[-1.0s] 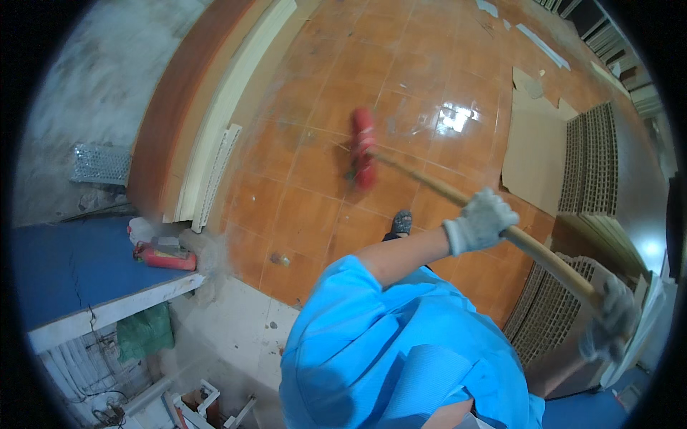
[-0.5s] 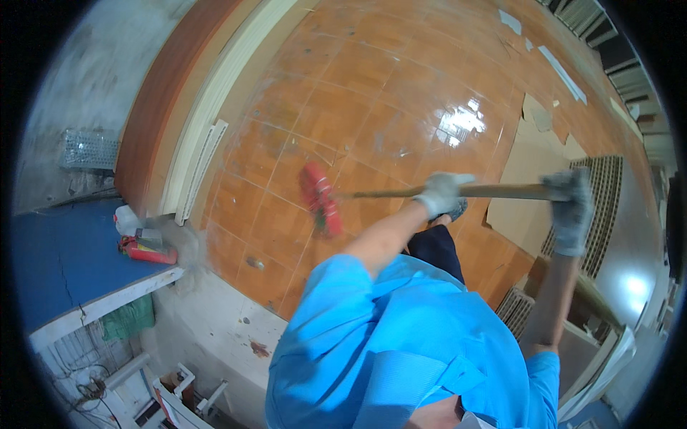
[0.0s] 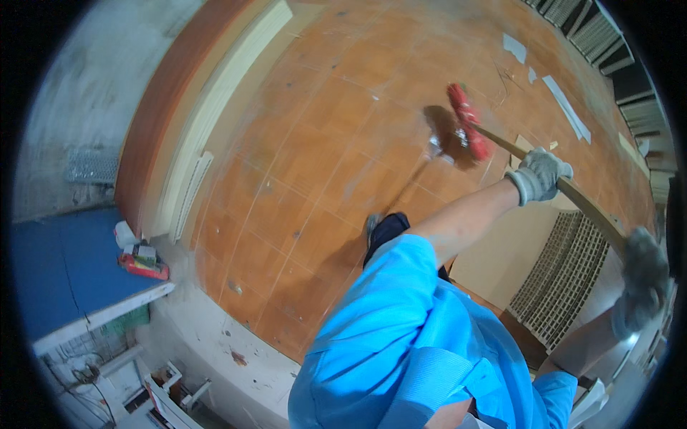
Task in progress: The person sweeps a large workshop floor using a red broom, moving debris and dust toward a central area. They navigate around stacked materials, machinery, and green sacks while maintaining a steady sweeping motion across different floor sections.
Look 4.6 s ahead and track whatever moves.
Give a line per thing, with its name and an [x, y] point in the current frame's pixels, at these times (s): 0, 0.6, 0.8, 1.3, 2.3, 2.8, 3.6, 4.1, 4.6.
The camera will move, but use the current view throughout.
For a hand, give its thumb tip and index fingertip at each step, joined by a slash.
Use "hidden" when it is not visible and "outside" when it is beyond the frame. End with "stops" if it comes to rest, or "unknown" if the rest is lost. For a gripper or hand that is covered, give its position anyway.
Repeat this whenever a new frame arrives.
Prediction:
red broom with wooden handle: [507, 147] [518, 79] [573, 79] [600, 107] [576, 52] [637, 107] [603, 51] [642, 110] hidden
wide white ribbed scrap: [514, 47] [514, 47] [514, 47] [514, 47] [514, 47] [514, 47] [596, 36] [638, 98] [618, 201]
long white film strips: [567, 107] [567, 107] [567, 107] [567, 107] [567, 107] [567, 107] [567, 107] [615, 143] [623, 233]
left hand: [555, 182]/[560, 182] [544, 134]/[551, 136] [587, 133]/[592, 133] [612, 158]/[617, 157] [585, 85]/[586, 87] [647, 136]/[648, 140] [600, 73]/[601, 75] [650, 139]/[651, 142] unknown
right hand: [646, 286]/[637, 287] [642, 128]/[632, 135] [650, 119]/[647, 134] unknown

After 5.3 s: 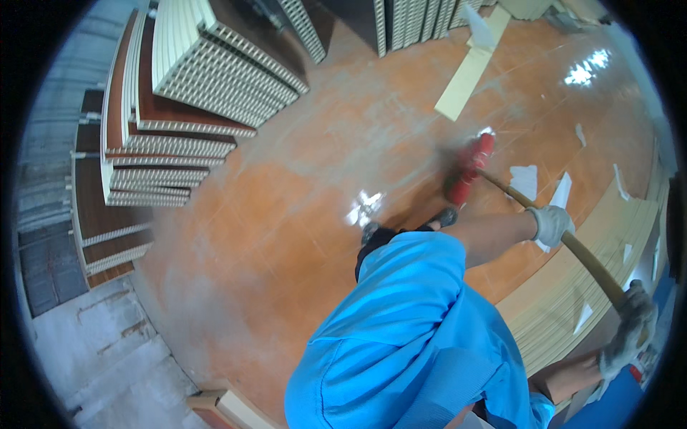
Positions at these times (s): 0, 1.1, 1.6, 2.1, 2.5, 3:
red broom with wooden handle: [515, 195] [587, 95] [576, 236] [494, 348] [531, 273] [581, 156]
wide white ribbed scrap: [523, 181] [523, 181] [523, 181] [523, 181] [523, 181] [626, 137]
left hand: [557, 243]/[560, 244] [591, 151]/[591, 153] [553, 310]/[553, 313] [442, 382]/[442, 382] [502, 326]/[499, 325] [552, 186]/[554, 188]
right hand: [645, 325]/[634, 325] [651, 169]/[649, 183] outside outside outside/[526, 427] [558, 216]/[561, 229]

